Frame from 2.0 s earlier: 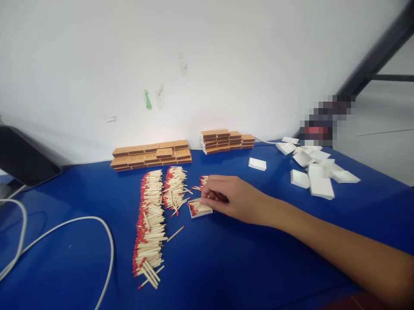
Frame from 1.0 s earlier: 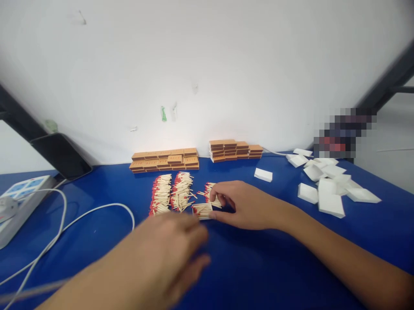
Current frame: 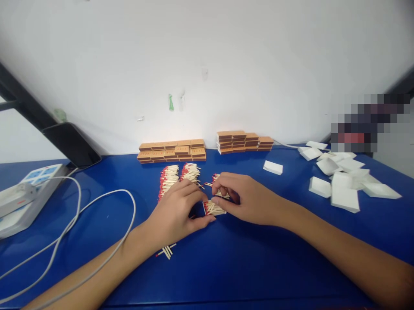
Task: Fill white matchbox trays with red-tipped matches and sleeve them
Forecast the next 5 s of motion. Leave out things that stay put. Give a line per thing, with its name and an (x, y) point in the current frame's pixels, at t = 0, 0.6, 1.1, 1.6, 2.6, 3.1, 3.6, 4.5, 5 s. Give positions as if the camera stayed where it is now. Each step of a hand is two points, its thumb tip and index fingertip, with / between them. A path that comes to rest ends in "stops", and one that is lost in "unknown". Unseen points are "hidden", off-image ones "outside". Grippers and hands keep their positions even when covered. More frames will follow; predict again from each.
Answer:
white tray full of matches: (215, 207) (213, 208) (213, 208) (214, 206) (202, 182) (197, 175) (200, 175) (207, 194) (202, 190)
orange matchbox sleeve: (265, 139) (265, 139) (265, 139) (265, 139) (251, 136) (214, 169) (216, 166) (219, 181) (207, 211)
left hand: (215, 218)/(209, 204) (214, 215)/(213, 198) (214, 217)/(211, 203) (213, 217)/(212, 197) (201, 190)/(196, 178) (196, 185)/(193, 171) (200, 185)/(195, 170) (215, 217)/(209, 179) (220, 243)/(214, 181)
right hand: (216, 200)/(218, 199) (216, 206)/(221, 208) (216, 205)/(226, 209) (222, 181)/(228, 186) (256, 133)/(260, 142) (219, 166)/(227, 174) (222, 163)/(224, 166) (222, 173)/(209, 162) (206, 203)/(207, 219)

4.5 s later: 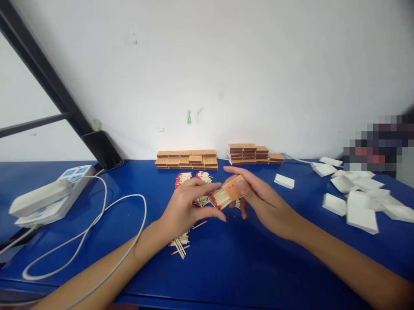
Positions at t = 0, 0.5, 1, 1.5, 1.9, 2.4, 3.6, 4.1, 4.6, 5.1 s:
white tray full of matches: (221, 199) (216, 195) (212, 192) hidden hidden hidden hidden hidden hidden hidden
orange matchbox sleeve: (234, 188) (223, 213) (222, 190) (211, 155) stops
white matchbox tray: (285, 181) (285, 181) (285, 181) (285, 181) (285, 181) (285, 181) (236, 177) (213, 184) stops
left hand: (229, 221)/(224, 186) (233, 245)/(228, 188) (220, 203)/(216, 175) (194, 170)/(188, 159) (199, 174)/(195, 163) (186, 160)/(184, 160) (217, 195)/(214, 172) (212, 193)/(212, 180) (209, 193)/(209, 178) (208, 192)/(210, 177)
right hand: (236, 181)/(223, 170) (222, 206)/(221, 222) (225, 199)/(217, 179) (212, 161)/(215, 156) (211, 164)/(214, 157) (211, 167)/(217, 155) (238, 177)/(238, 170) (231, 198)/(231, 190) (238, 201)/(243, 206) (240, 186)/(242, 190)

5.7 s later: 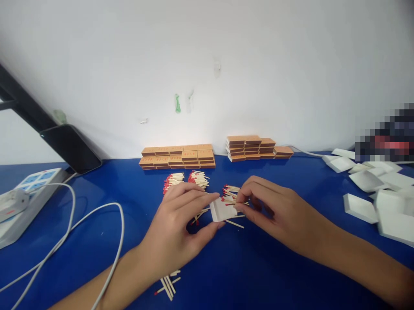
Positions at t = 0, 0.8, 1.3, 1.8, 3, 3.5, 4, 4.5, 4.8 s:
white matchbox tray: (223, 209) (224, 210) (211, 192) (214, 197) (217, 206) (217, 206) (217, 206) (216, 203) (213, 198)
red-tipped match: (232, 204) (225, 217) hidden hidden hidden hidden hidden hidden hidden
left hand: (220, 218)/(222, 194) (223, 222)/(224, 195) (209, 202)/(208, 182) (212, 207)/(212, 185) (214, 215)/(217, 191) (214, 215)/(216, 191) (214, 216)/(215, 193) (210, 211)/(211, 192) (209, 208)/(209, 190)
right hand: (241, 202)/(242, 207) (240, 205)/(238, 209) (239, 221)/(249, 223) (243, 214)/(252, 219) (245, 214)/(249, 217) (245, 214)/(252, 220) (246, 201)/(250, 207) (244, 204)/(249, 209) (244, 215)/(253, 221)

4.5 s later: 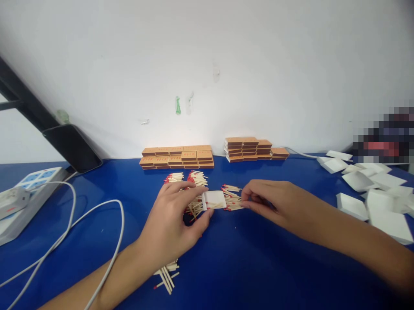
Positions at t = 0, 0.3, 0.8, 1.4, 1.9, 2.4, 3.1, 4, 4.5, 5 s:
white matchbox tray: (214, 200) (211, 195) (222, 207) (225, 212) (226, 213) (224, 209) (208, 187) (212, 193) (213, 196) (213, 196)
red-tipped match: hidden (235, 216) (227, 204) (224, 208) (224, 209) (223, 210) hidden hidden hidden hidden
left hand: (208, 209)/(209, 190) (208, 205)/(207, 188) (216, 218)/(219, 197) (220, 223)/(222, 201) (220, 224)/(224, 201) (219, 220)/(219, 197) (203, 196)/(200, 182) (208, 204)/(205, 184) (208, 206)/(206, 185) (209, 207)/(208, 187)
right hand: (241, 202)/(246, 207) (241, 212)/(250, 219) (239, 202)/(242, 206) (235, 208)/(239, 213) (235, 201)/(239, 208) (240, 198)/(241, 206) (245, 214)/(251, 222) (242, 203)/(244, 208) (241, 207)/(241, 210) (238, 204)/(245, 212)

